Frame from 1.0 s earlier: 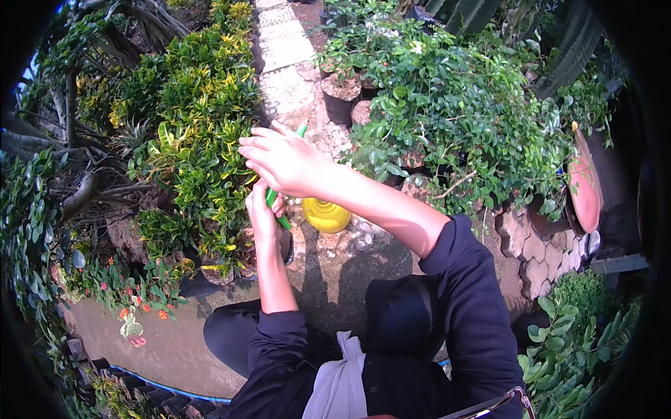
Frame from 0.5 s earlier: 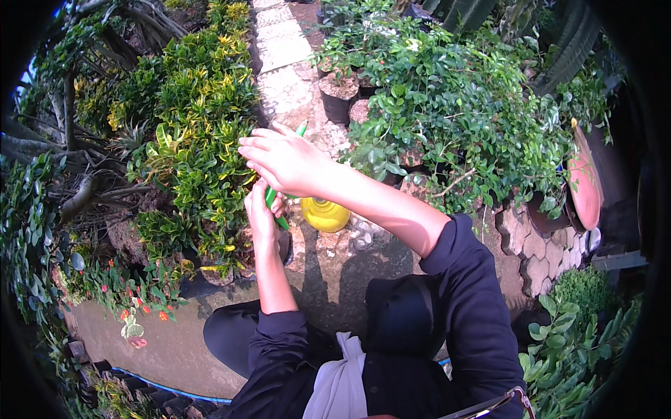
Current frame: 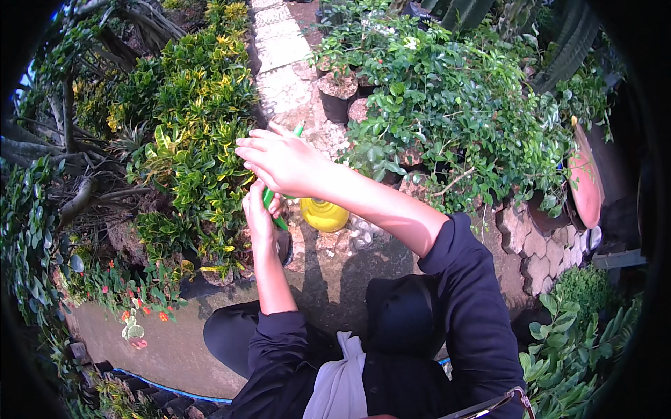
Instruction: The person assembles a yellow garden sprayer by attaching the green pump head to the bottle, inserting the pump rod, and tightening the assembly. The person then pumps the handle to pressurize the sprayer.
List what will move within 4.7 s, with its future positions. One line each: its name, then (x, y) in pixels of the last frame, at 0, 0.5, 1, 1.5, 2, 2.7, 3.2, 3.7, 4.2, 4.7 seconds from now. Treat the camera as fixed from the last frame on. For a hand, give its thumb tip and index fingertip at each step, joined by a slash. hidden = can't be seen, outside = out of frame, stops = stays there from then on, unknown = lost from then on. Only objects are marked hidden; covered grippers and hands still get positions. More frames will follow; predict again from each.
green sprayer pump head: (274, 186) (274, 186) (285, 189) (315, 201) (311, 197) (312, 198) (315, 199) (311, 202) (315, 197) (317, 197)
left hand: (255, 178)/(271, 185) (256, 177)/(271, 186) (266, 177)/(279, 188) (305, 198)/(309, 212) (308, 202)/(311, 216) (280, 188)/(284, 189) (299, 212)/(287, 207) (289, 204)/(286, 198) (289, 216)/(274, 204) (294, 226)/(284, 214)
right hand: (250, 167)/(241, 150) (251, 167)/(242, 151) (261, 169)/(257, 158) (307, 192)/(309, 184) (274, 164)/(285, 159) (281, 174)/(294, 157) (301, 192)/(309, 174) (291, 181)/(282, 167) (320, 187)/(324, 165) (348, 207)/(352, 206)

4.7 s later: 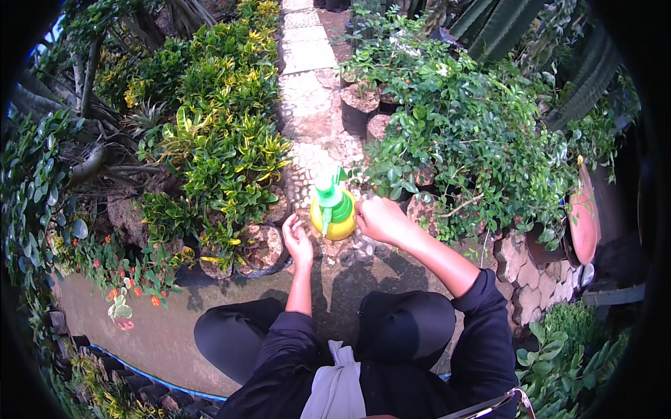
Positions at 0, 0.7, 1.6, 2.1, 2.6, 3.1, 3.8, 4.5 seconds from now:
left hand: (302, 228)/(294, 215) (339, 219)/(319, 200) (298, 227)/(301, 221) (309, 236)/(301, 223) (351, 235)/(313, 210) (354, 228)/(319, 201) (350, 224)/(322, 199) (334, 223)/(347, 224)
right hand: (362, 217)/(365, 216) (355, 211)/(360, 194) (373, 216)/(377, 214) (370, 207)/(372, 199) (364, 212)/(364, 195) (357, 213)/(362, 180) (347, 229)/(344, 229) (361, 245)/(362, 222)

